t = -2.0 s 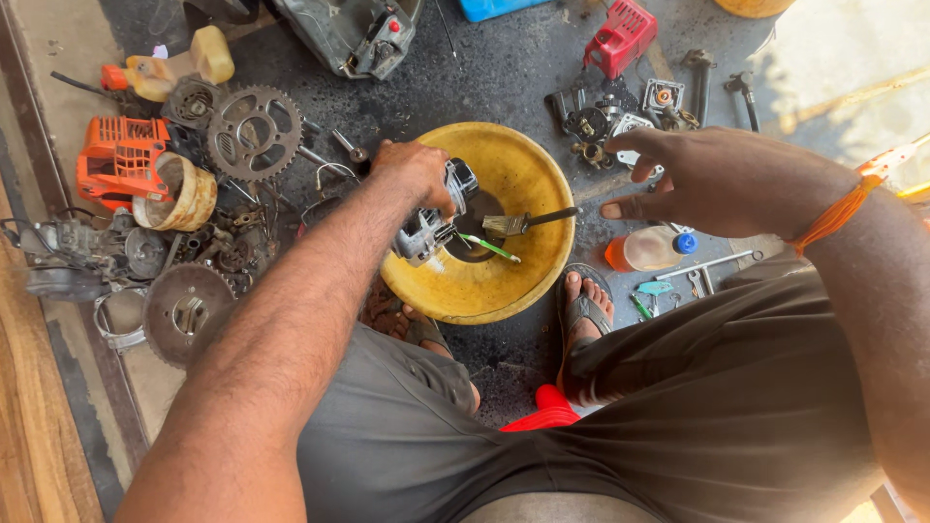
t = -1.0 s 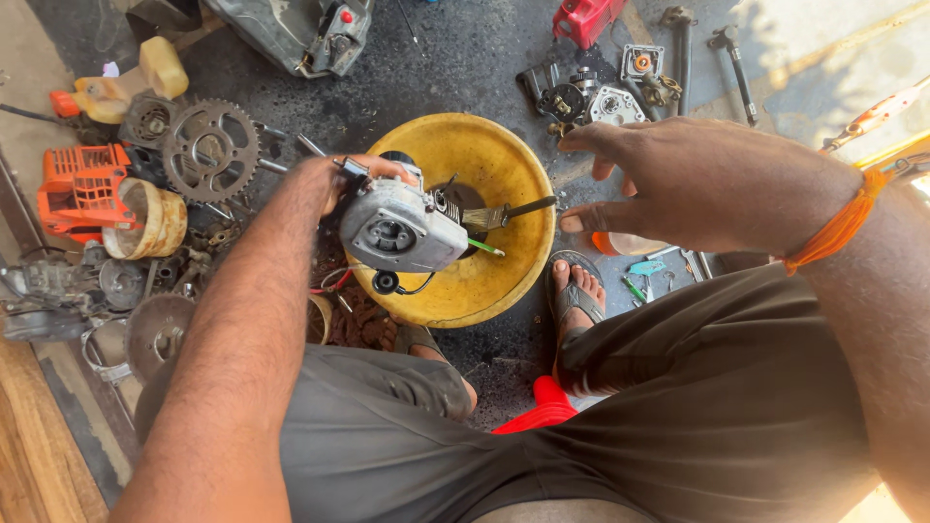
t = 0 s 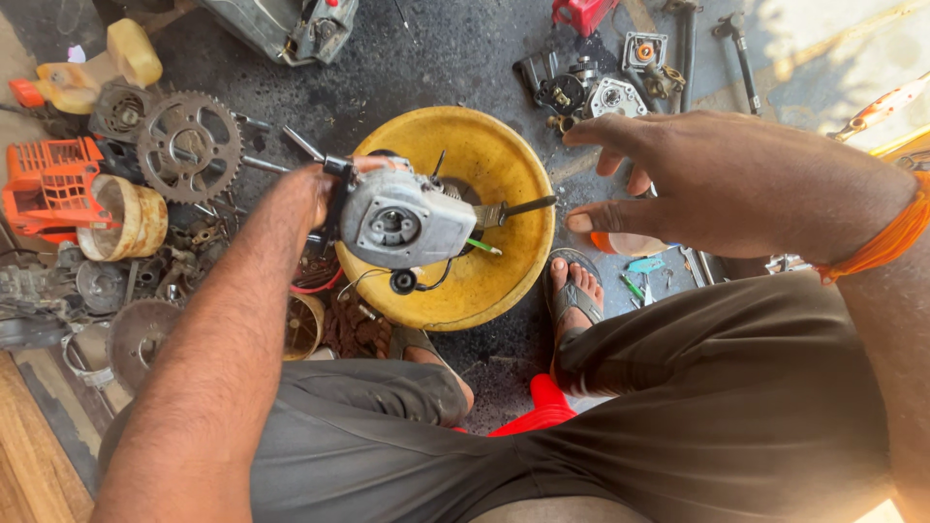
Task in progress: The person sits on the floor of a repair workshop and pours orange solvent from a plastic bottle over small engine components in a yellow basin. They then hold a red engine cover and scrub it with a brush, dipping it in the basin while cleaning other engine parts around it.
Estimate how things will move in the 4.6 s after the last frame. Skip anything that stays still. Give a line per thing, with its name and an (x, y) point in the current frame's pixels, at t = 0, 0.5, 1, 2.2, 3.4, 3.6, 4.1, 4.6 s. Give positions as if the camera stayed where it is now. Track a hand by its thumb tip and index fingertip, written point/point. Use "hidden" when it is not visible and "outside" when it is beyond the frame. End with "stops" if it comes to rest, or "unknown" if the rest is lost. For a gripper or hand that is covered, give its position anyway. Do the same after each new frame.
small silver engine block: (403, 218) (405, 224) (399, 229) (383, 218) outside outside (161, 487) (157, 482)
left hand: (389, 174)/(381, 193) (402, 173)/(403, 192) (396, 180)/(385, 201) (404, 173)/(384, 180) (163, 454)/(183, 445) (208, 440)/(227, 433) (227, 400)/(246, 401) (248, 419)/(267, 417)
right hand: (566, 230)/(574, 128) (583, 224)/(589, 138) (570, 226)/(584, 133) (568, 223)/(580, 130) (579, 212)/(570, 163) (612, 222)/(603, 174) (646, 244)/(637, 199) (623, 238)/(614, 195)

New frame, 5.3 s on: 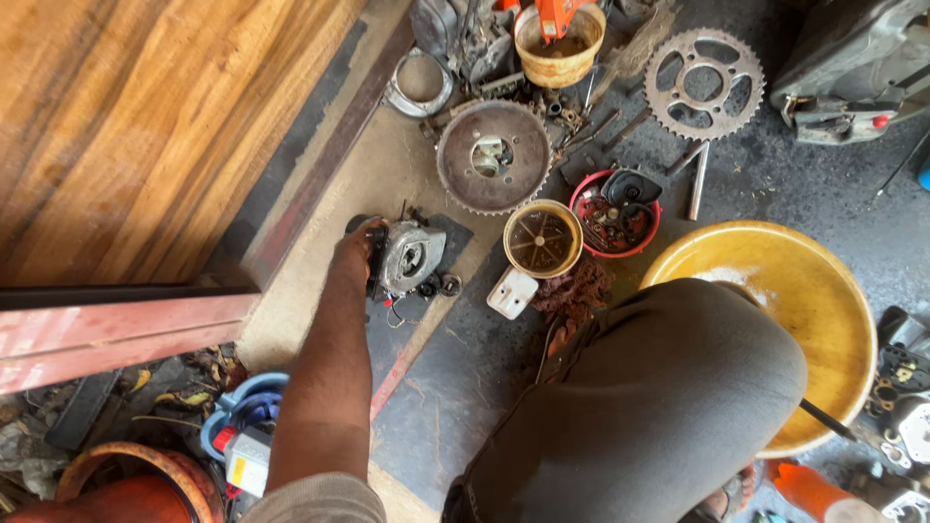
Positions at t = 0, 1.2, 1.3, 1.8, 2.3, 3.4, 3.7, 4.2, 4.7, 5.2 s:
small silver engine block: (405, 257) (402, 249) (382, 233) stops
red plastic engine cover: outside outside outside outside outside outside outside outside (885, 320) (805, 294)
black-handled paintbrush: (818, 414) (818, 414) (818, 414) (818, 414) (818, 414) (818, 414) (818, 414) (818, 414) (818, 414) (755, 382)
left hand: (390, 203)/(391, 217) (377, 190)/(374, 212) (352, 195)/(350, 207) (282, 263)/(268, 258) (541, 190)/(528, 139) (874, 360)/(856, 243) (859, 338)/(840, 225) outside/(893, 263) (863, 226)/(793, 251) (774, 240)/(773, 254)
right hand: (763, 487)/(782, 451) (763, 489)/(779, 450) (761, 485)/(776, 447) outside outside (925, 367)/outside (918, 348)/outside (927, 331)/outside (722, 317)/(905, 274) (768, 350)/(734, 361)

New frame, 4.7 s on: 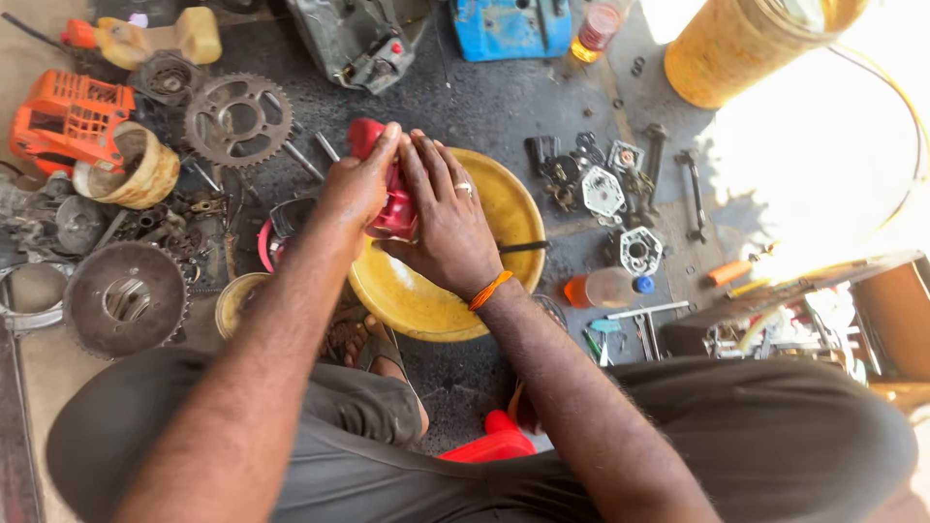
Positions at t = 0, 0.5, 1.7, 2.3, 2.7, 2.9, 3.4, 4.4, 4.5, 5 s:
red plastic engine cover: (387, 183) (398, 191) (425, 214) (443, 245) (432, 239) (431, 224) (432, 190) (420, 190) (421, 190) (434, 182)
black-handled paintbrush: (516, 247) (500, 249) (515, 216) (495, 243) (481, 226) (483, 233) (495, 225) (486, 236) (497, 230) (480, 234)
left hand: (386, 125)/(400, 163) (390, 165)/(406, 171) (394, 175)/(435, 223) (436, 187)/(449, 239) (432, 189)/(447, 228) (443, 193)/(458, 226) (474, 237)/(457, 212) (471, 230)/(453, 206) stops
right hand: (374, 248)/(406, 139) (481, 225)/(488, 246) (487, 204)/(482, 206) (476, 240)/(465, 226) (470, 236)/(460, 222) (473, 226)/(463, 218) (477, 228)/(464, 215) (478, 235)/(469, 225) (476, 233)/(467, 221) (465, 232)/(450, 220)

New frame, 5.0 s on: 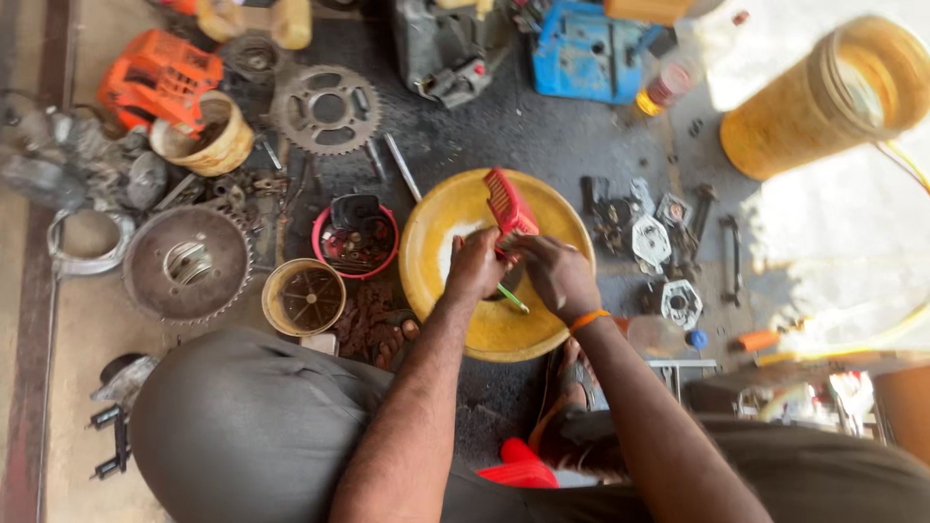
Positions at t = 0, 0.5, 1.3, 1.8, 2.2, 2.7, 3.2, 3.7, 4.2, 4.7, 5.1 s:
red plastic engine cover: (509, 206) (515, 201) (488, 227) (476, 202) (481, 204) (481, 201) (483, 202) (485, 204) (477, 211) (491, 220) (485, 215)
black-handled paintbrush: (535, 263) (531, 273) (521, 285) (601, 228) (563, 248) (539, 277) (536, 277) (542, 288) (615, 253) (515, 291) (572, 242)
left hand: (521, 254)/(514, 228) (507, 247)/(515, 215) (473, 194)/(486, 196) (501, 191)/(501, 182) (520, 205)/(526, 204) (523, 211)/(527, 215) (522, 212)/(524, 215) (526, 213)/(530, 220) (490, 200)/(503, 204) (490, 205)/(498, 216) (501, 199)/(500, 208)
right hand: (522, 259)/(508, 245) (525, 263)/(515, 250) (508, 277)/(507, 275) (556, 227)/(550, 214) (534, 246)/(530, 232) (538, 250)/(535, 236) (536, 252)/(532, 234) (540, 260)/(536, 238) (577, 236)/(571, 227) (505, 279)/(501, 275) (538, 242)/(533, 230)

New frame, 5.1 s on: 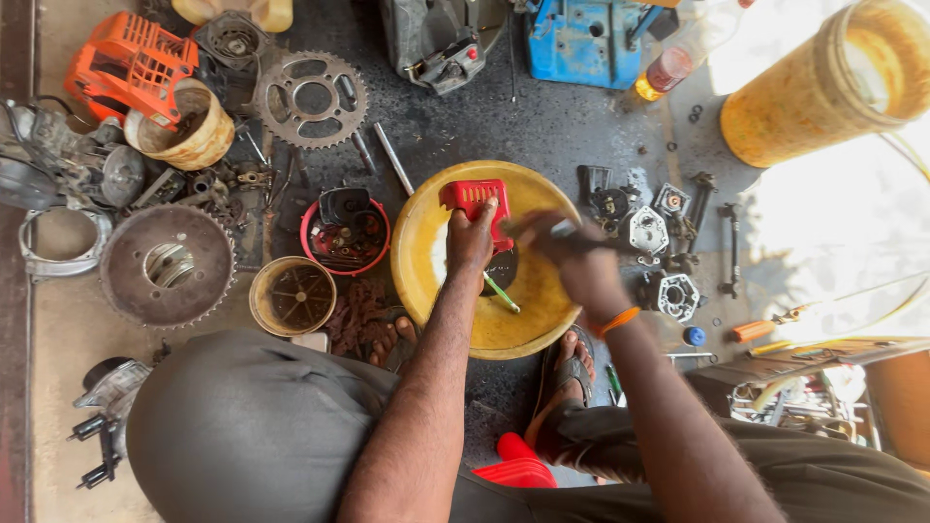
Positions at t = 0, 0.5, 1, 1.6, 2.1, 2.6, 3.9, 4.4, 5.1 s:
red plastic engine cover: (480, 208) (487, 220) (503, 229) (504, 229) (489, 222) (507, 233) (490, 227) (477, 208) (470, 224)
black-handled paintbrush: (570, 237) (564, 245) (534, 261) (564, 237) (525, 276) (550, 264) (520, 281) (602, 234) (533, 262)
left hand: (496, 191)/(495, 199) (503, 193)/(499, 210) (508, 189)/(498, 236) (504, 189)/(502, 231) (484, 186)/(493, 226) (483, 187)/(497, 218) (485, 188)/(498, 194) (497, 186)/(507, 194) (498, 200)/(507, 216)
right hand: (534, 237)/(529, 224) (530, 247)/(524, 227) (525, 253)/(513, 239) (530, 241)/(525, 237) (521, 265)/(514, 255) (526, 254)/(521, 239) (505, 266)/(505, 258) (557, 227)/(554, 216) (532, 249)/(524, 235)

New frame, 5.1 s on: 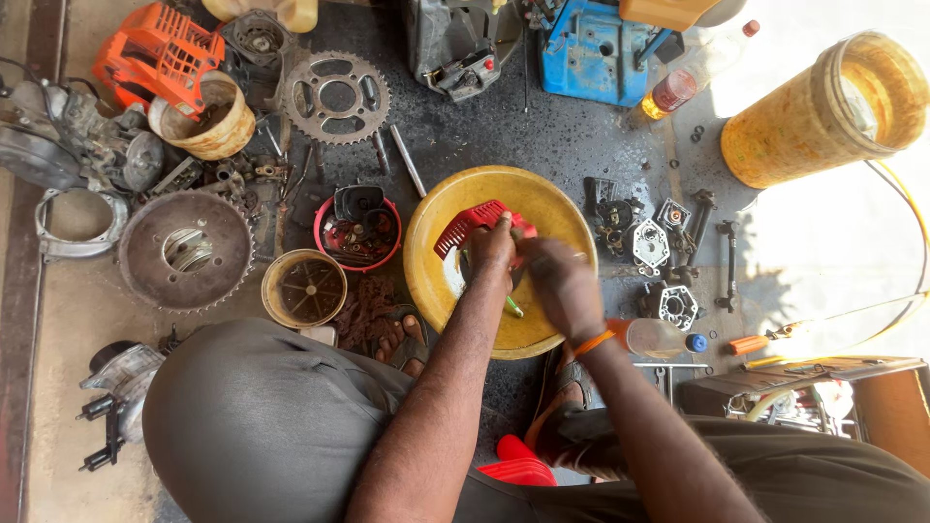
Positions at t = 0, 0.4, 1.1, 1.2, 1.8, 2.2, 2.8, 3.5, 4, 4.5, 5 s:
red plastic engine cover: (480, 227) (486, 233) (488, 242) (485, 234) (496, 215) (481, 198) (493, 191) (499, 211) (505, 212) (506, 210) (492, 222)
black-handled paintbrush: (542, 264) (558, 255) (548, 282) (540, 294) (542, 280) (536, 261) (558, 263) (571, 252) (561, 269) (547, 275) (558, 273)
left hand: (508, 205)/(515, 221) (513, 201)/(528, 213) (513, 204)/(529, 218) (508, 202)/(526, 214) (510, 194)/(519, 203) (519, 189)/(528, 190) (518, 193)/(523, 191) (478, 192)/(494, 191) (474, 191)/(492, 186) (469, 186)/(488, 177) (458, 184)/(476, 180)

